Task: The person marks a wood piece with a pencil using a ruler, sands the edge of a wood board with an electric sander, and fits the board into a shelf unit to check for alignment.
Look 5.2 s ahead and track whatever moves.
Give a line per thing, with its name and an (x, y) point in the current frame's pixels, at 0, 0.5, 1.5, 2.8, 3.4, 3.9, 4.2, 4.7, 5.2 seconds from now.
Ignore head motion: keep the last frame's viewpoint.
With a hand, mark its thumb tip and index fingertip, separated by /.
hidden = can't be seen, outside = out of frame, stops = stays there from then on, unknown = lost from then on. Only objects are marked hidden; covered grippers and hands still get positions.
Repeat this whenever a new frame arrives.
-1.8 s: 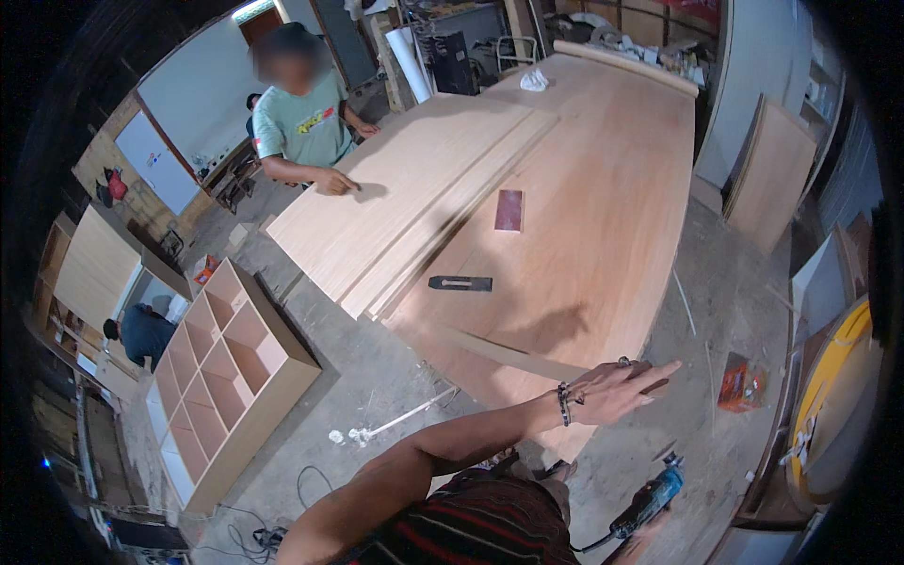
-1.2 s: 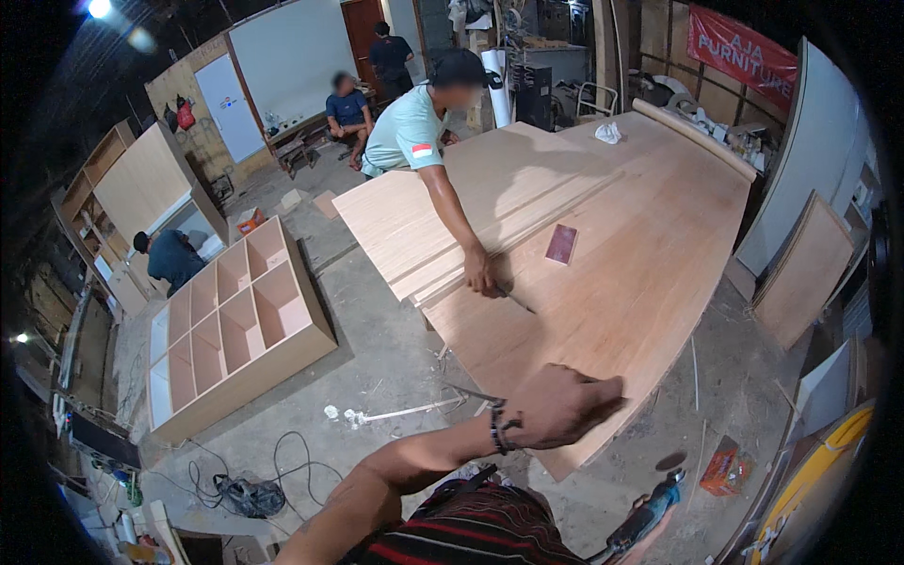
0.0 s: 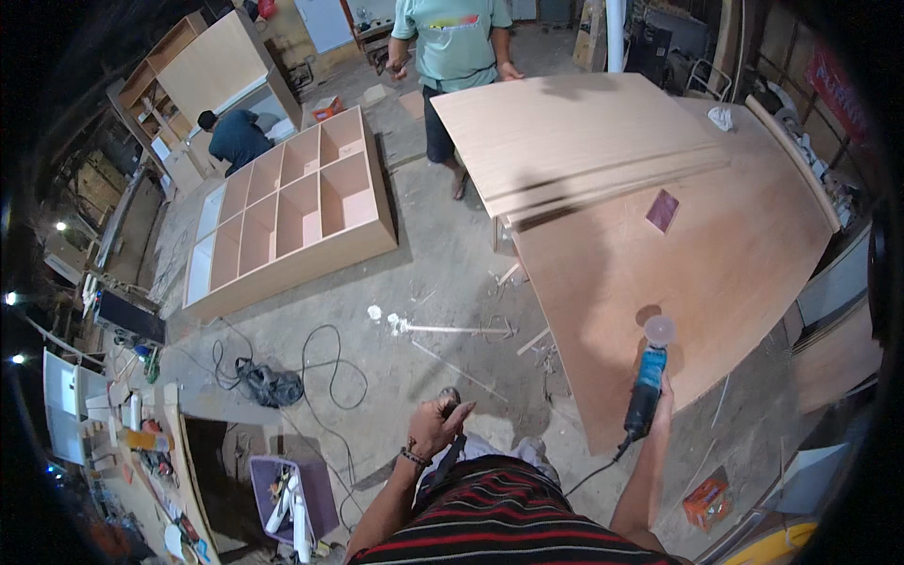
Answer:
blue electric disc sander: (647, 384) (656, 384) (663, 363) stops
wooden sanding block with maroon sandpaper: (661, 210) (661, 210) (661, 210) (445, 230) (404, 251) (427, 248) (471, 270) (445, 279) (364, 255)
long thin wood veneer strip: hidden (334, 361) (424, 326) (409, 300) (385, 300) (397, 271) (363, 289) (357, 280) (325, 260)
left hand: (470, 405)/(459, 421) (412, 323)/(402, 334) (449, 294)/(448, 299) (435, 265)/(434, 267) (408, 275)/(407, 271) (399, 275)/(399, 272) (349, 238)/(364, 258) (267, 266)/(291, 247) (361, 281)/(374, 277)
right hand: (671, 370)/(646, 374) (666, 375)/(655, 384) (640, 306)/(666, 308) (438, 273)/(473, 227) (425, 276)/(451, 232) (436, 298)/(448, 253) (474, 291)/(485, 278) (448, 312)/(464, 277) (368, 277)/(383, 258)

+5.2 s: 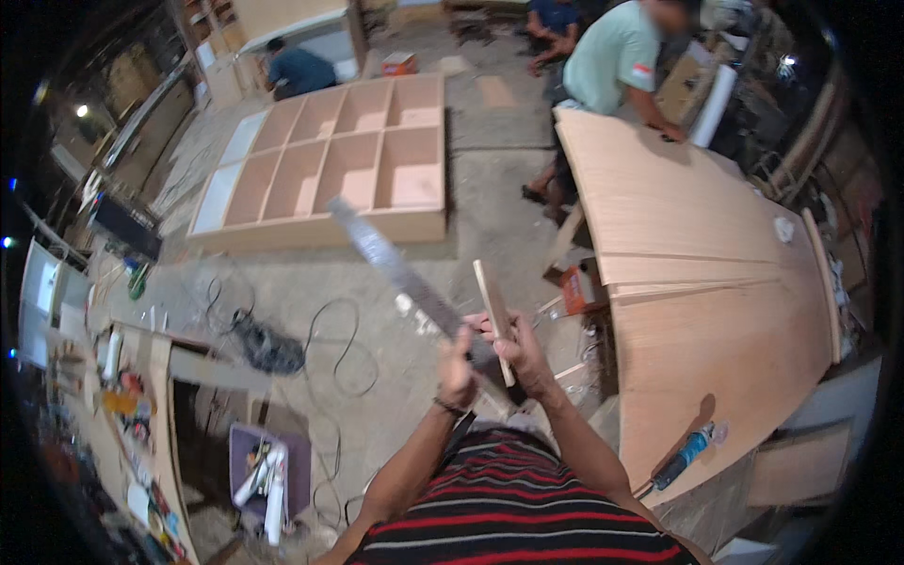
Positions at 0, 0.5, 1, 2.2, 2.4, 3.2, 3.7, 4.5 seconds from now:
wooden sanding block with maroon sandpaper: (493, 318) (547, 319) (561, 323) (685, 291) (660, 286) (622, 356) (307, 283) (222, 153)
long thin wood veneer strip: (412, 287) (393, 245) (408, 260) (436, 258) (456, 255) (385, 293) (253, 297) (175, 205)
left hand: (457, 328)/(469, 323) (380, 239)/(412, 212) (378, 240)/(412, 217) (422, 240)/(442, 211) (436, 242)/(451, 213) (417, 305)/(430, 280) (260, 294)/(277, 275) (131, 224)/(149, 211)
right hand: (494, 346)/(496, 313) (535, 352)/(558, 297) (527, 356)/(555, 309) (567, 338)/(587, 288) (572, 321)/(584, 297) (507, 344)/(507, 355) (367, 308)/(374, 318) (252, 224)/(255, 230)

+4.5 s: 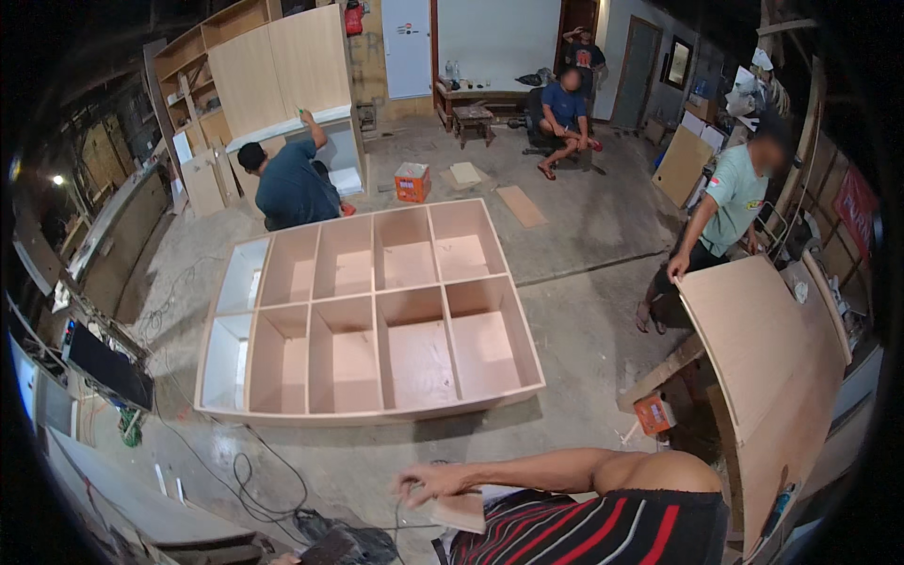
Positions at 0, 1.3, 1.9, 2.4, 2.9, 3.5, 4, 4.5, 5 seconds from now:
wooden sanding block with maroon sandpaper: (459, 511) (123, 349) (140, 328) (207, 288) (279, 235) (279, 235) hidden hidden hidden
long thin wood veneer strip: (322, 551) (136, 380) (137, 378) (154, 373) (172, 334) (194, 293) (182, 273) (149, 281) (136, 269)
left hand: outside (123, 377)/(146, 375) (129, 378)/(145, 366) (140, 368)/(158, 358) (169, 348)/(180, 354) (203, 383)/(205, 379) (184, 403)/(187, 412) (141, 265)/(146, 263) (126, 253)/(128, 253)
right hand: (410, 494)/(408, 492) (211, 395)/(215, 400) (241, 385)/(242, 392) (367, 352)/(353, 356) (428, 333)/(415, 334) (171, 332)/(174, 335) (176, 275)/(183, 277) (150, 305)/(156, 298) (163, 332)/(164, 311)

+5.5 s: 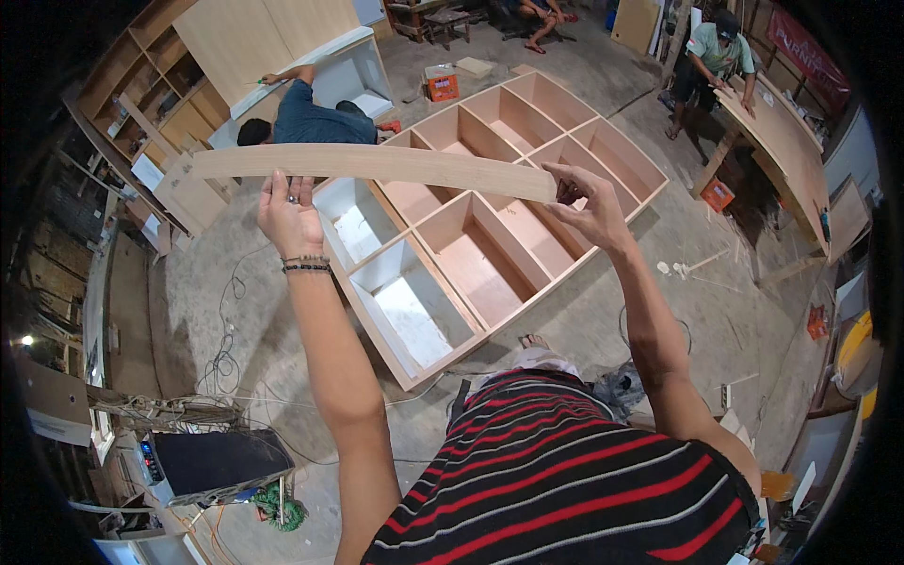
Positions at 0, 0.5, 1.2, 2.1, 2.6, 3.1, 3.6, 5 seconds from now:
long thin wood veneer strip: (379, 162) (428, 269) (428, 259) (435, 273) (433, 271) (433, 271) (434, 271) (445, 288)
left hand: (274, 172)/(278, 168) (271, 303)/(268, 300) (428, 252)/(434, 252) (412, 245)/(409, 247) (412, 247)/(408, 248) (412, 247)/(408, 248) (412, 247)/(410, 248) (443, 284)/(437, 285)
right hand: (549, 208)/(545, 167) (586, 248)/(587, 243) (447, 248)/(449, 231) (443, 298)/(450, 281) (445, 296)/(450, 280) (446, 300)/(450, 281) (446, 298)/(449, 279) (470, 318)/(469, 305)

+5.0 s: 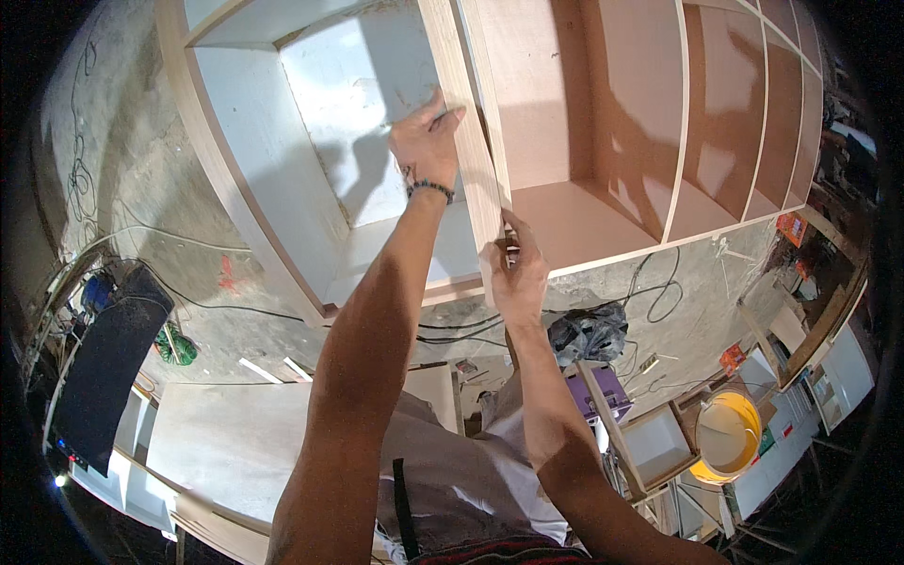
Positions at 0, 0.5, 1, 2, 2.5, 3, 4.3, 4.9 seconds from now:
long thin wood veneer strip: (468, 127) (485, 181) (489, 209) (491, 218) (489, 216) (489, 215) (474, 170) (453, 96)
left hand: (466, 114)/(446, 101) (489, 256)/(483, 255) (486, 256)/(480, 252) (486, 250)/(479, 246) (487, 249)/(479, 246) (482, 250)/(472, 245) (486, 209)/(475, 205) (478, 151)/(464, 149)
right hand: (495, 246)/(507, 212) (510, 257)/(517, 248) (511, 277)/(518, 272) (503, 266)/(520, 247) (505, 264)/(525, 249) (504, 265)/(523, 250) (537, 373)/(550, 353) (529, 357)/(539, 345)

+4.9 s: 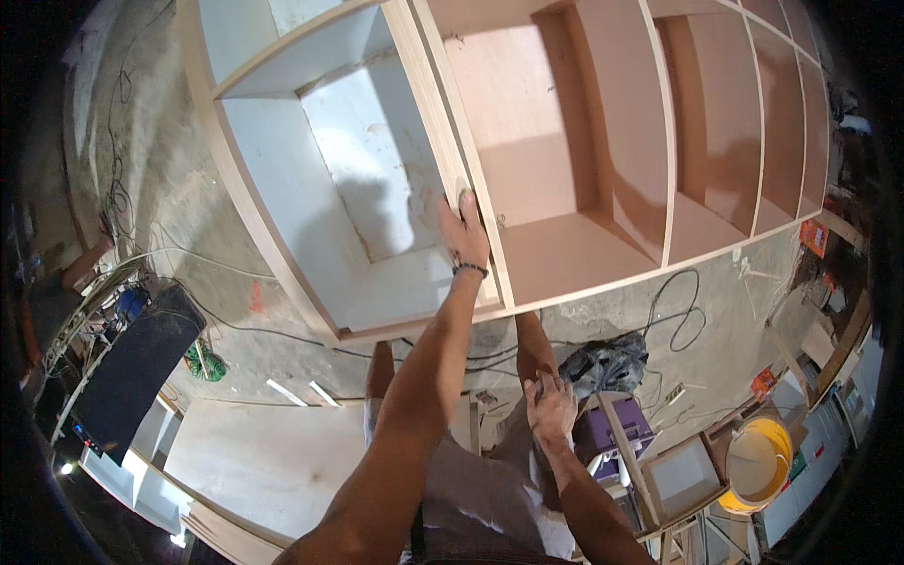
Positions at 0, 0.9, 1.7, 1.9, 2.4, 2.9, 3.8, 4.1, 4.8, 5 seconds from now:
long thin wood veneer strip: (442, 141) (444, 139) (446, 173) (463, 187) (463, 202) (451, 159) (448, 150) stops
left hand: (466, 190)/(457, 189) (475, 199)/(466, 204) (480, 264)/(464, 247) (488, 283)/(479, 257) (484, 265)/(483, 251) (425, 74)/(416, 90) (415, 15)/(401, 47) (410, 9)/(405, 42) (413, 6)/(408, 22) (412, 2)/(408, 29)
right hand: (529, 384)/(542, 373) (532, 378)/(543, 373) (533, 373)/(545, 371) (538, 374)/(549, 372) (532, 375)/(543, 373) (536, 375)/(547, 372) (537, 366)/(547, 366) stops

